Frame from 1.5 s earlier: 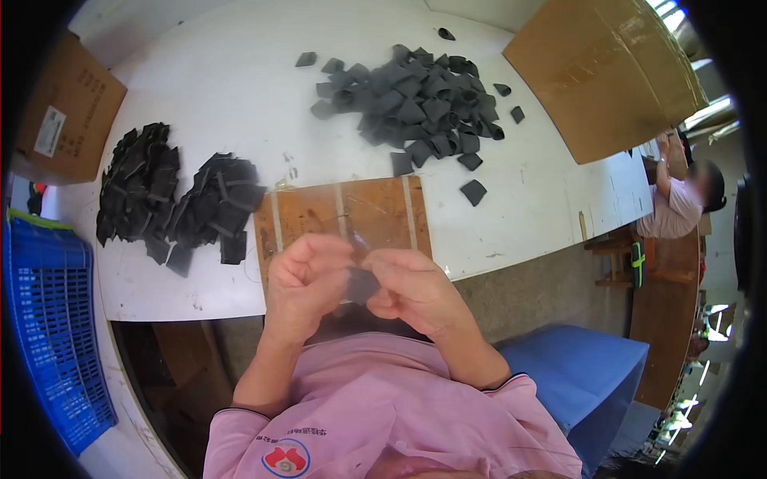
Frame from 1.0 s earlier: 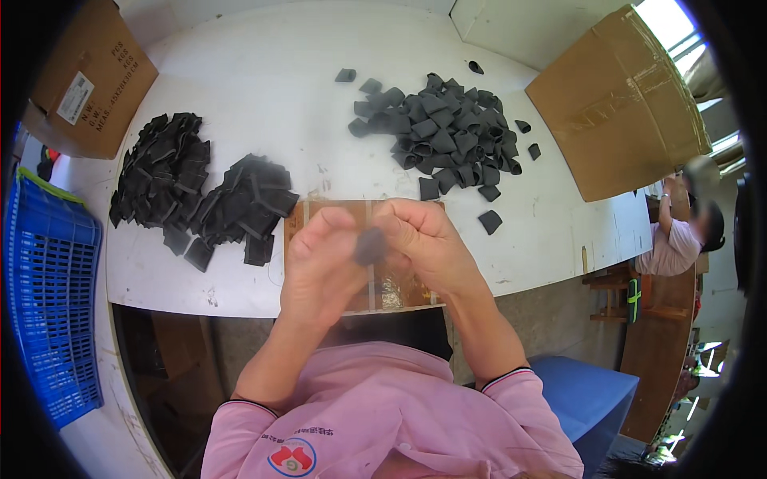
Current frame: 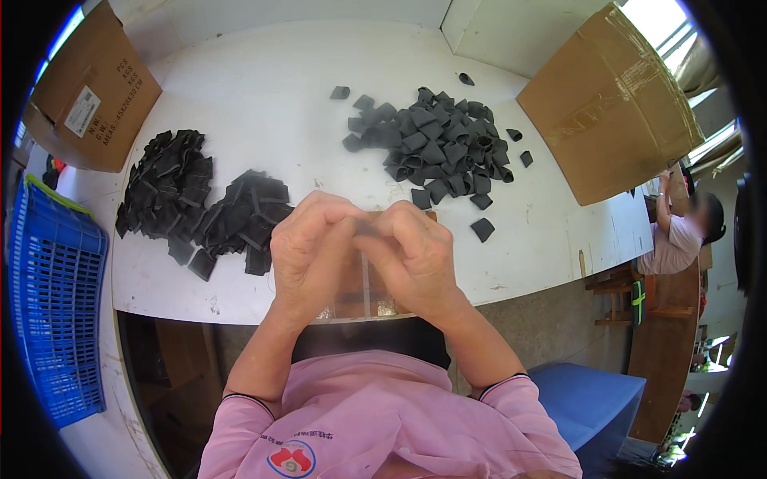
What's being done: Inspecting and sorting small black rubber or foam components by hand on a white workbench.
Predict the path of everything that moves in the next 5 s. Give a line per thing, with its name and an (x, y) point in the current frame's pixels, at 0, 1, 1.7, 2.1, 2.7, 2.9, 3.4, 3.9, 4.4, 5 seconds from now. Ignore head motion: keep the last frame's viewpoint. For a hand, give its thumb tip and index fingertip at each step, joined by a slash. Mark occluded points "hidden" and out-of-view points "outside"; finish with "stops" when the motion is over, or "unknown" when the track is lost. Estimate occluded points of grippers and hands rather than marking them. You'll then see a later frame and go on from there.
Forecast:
small black fabric sleeve: (366, 226) (350, 231) (345, 234) (367, 227) (456, 96) hidden hidden hidden hidden hidden
small black fabric sleeve: hidden hidden hidden hidden hidden hidden (370, 273) (385, 260) (364, 259) (360, 276)
left hand: (346, 225)/(362, 218) (312, 234)/(325, 219) (346, 247)/(347, 223) (355, 232)/(351, 222) (258, 180)/(243, 174) (265, 185)/(262, 179) (346, 271)/(350, 257) (369, 282)/(369, 276) (359, 286)/(355, 276) (345, 279)/(345, 266)
right hand: (359, 241)/(384, 240) (363, 242)/(370, 224) (359, 249)/(366, 242) (358, 241)/(360, 228) (438, 140)/(422, 139) (391, 239)/(382, 236) (371, 271)/(363, 276) (389, 256)/(379, 263) (369, 283)/(374, 277) (374, 275)/(369, 271)

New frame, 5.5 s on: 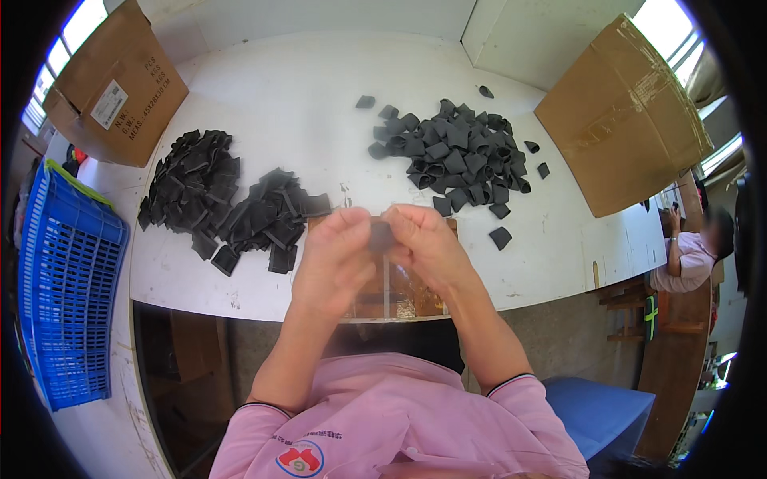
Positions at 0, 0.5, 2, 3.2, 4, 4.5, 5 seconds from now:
small black fabric sleeve: (316, 205) (316, 205) (316, 205) (316, 205) (348, 236) (372, 260) (381, 271)
left hand: (351, 221)/(361, 211) (364, 219)/(362, 202) (336, 225)/(347, 219) (377, 226)/(376, 214) (316, 207)/(314, 205) (363, 272)/(364, 267) (372, 281)/(368, 263)
right hand: (390, 208)/(391, 238) (384, 212)/(383, 230) (384, 242)/(393, 232) (382, 241)/(387, 232) (412, 254)/(399, 263) (377, 276)/(383, 271) (389, 268)/(387, 265)

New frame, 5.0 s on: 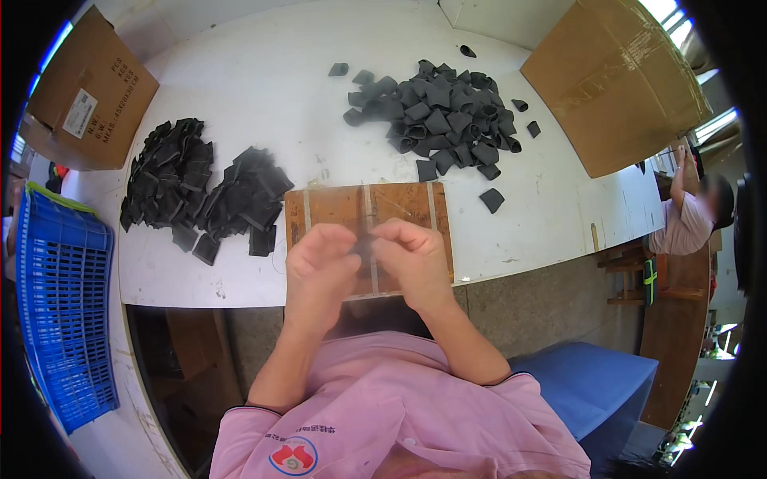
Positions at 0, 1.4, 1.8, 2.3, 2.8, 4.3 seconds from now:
small black fabric sleeve: (363, 248) (341, 201) (342, 205) hidden hidden hidden
small black fabric sleeve: hidden hidden hidden hidden (322, 232) (358, 250)
left hand: (353, 259)/(346, 240) (309, 206)/(317, 189) (342, 207)/(340, 194) (267, 227)/(250, 225) (292, 237)/(292, 238) (352, 260)/(351, 255)
right hand: (372, 243)/(369, 241) (364, 211)/(372, 200) (363, 216)/(373, 208) (419, 170)/(400, 177) (367, 251)/(357, 265) (362, 254)/(366, 247)

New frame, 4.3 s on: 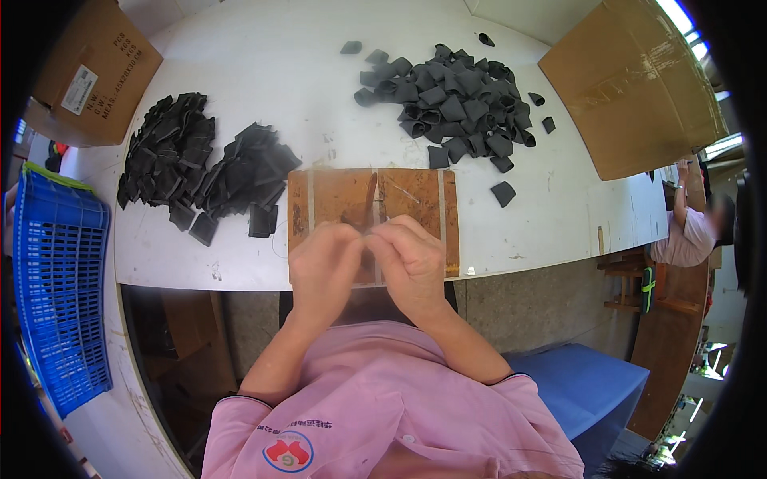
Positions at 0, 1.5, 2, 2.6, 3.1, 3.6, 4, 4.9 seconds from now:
small black fabric sleeve: (364, 237) (370, 190) (365, 191) (344, 187) (365, 199) (375, 191) (486, 53) hidden
small black fabric sleeve: hidden hidden hidden (278, 155) (278, 155) (278, 155) (285, 160) (341, 228)
left hand: (357, 247)/(357, 241) (349, 178)/(353, 172) (343, 168)/(354, 165) (298, 177)/(316, 165) (355, 209)/(348, 197) (367, 202)/(364, 194) (275, 175)/(282, 152) (338, 250)/(337, 252)
right hand: (368, 242)/(373, 234) (363, 213)/(391, 172) (364, 214)/(387, 176) (370, 197)/(381, 179) (372, 204)/(379, 193) (378, 197)/(393, 192) (456, 143)/(431, 150) (353, 251)/(357, 232)

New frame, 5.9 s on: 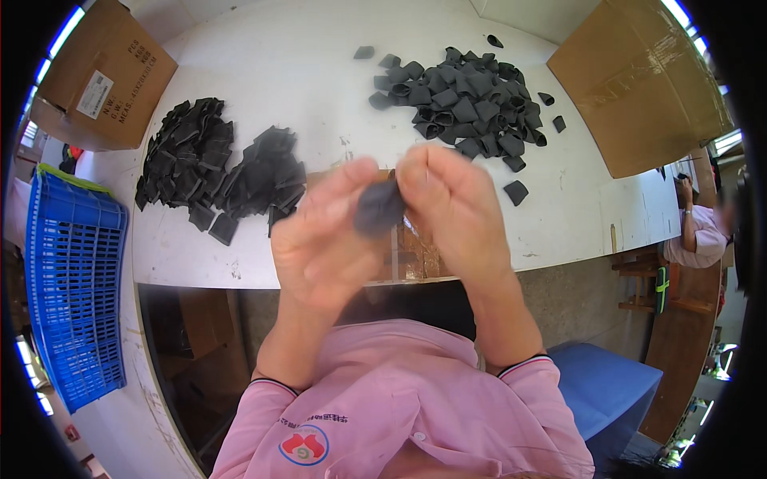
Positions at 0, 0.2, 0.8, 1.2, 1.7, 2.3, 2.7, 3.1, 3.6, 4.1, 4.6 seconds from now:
small black fabric sleeve: (379, 207) (381, 187) (397, 188) (367, 179) (393, 182) (378, 174) (374, 176) (380, 174) (368, 178) (384, 178) (481, 161)
left hand: (341, 202)/(361, 169) (349, 178)/(363, 155) (369, 181)/(365, 140) (325, 182)/(333, 165) (359, 191)/(360, 168) (345, 178)/(351, 165) (347, 182)/(351, 165) (351, 182)/(356, 168) (345, 180)/(353, 169) (369, 185)/(384, 171) (357, 219)/(339, 169)
right hand: (399, 161)/(394, 193) (393, 155)/(394, 188) (398, 174)/(405, 163) (396, 192)/(387, 173) (403, 194)/(405, 180) (402, 191)/(400, 170) (388, 185)/(384, 168) (387, 191)/(394, 168) (378, 199)/(386, 182) (386, 198)/(397, 189) (455, 186)/(439, 201)

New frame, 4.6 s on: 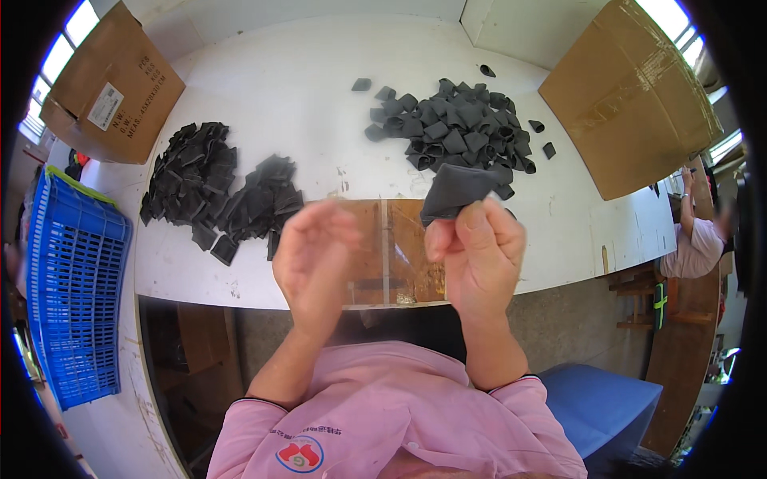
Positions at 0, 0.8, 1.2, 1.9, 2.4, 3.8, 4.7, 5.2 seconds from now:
small black fabric sleeve: (457, 192) (390, 245) (469, 145) hidden hidden hidden hidden hidden
small black fabric sleeve: hidden hidden hidden (338, 236) (367, 265) (378, 214) (382, 210) (368, 213)
left hand: (350, 242)/(336, 197) (369, 260)/(367, 266) (320, 223)/(318, 215) (318, 238)/(319, 232) (351, 260)/(352, 262) (353, 209)/(358, 185) (364, 208)/(370, 194) (342, 215)/(351, 198)
right hand: (439, 214)/(424, 228) (404, 264)/(407, 256) (486, 161)/(479, 159) (362, 274)/(363, 268) (383, 279)/(388, 274) (385, 196)/(385, 219) (383, 221)/(393, 207) (385, 224)/(394, 219)

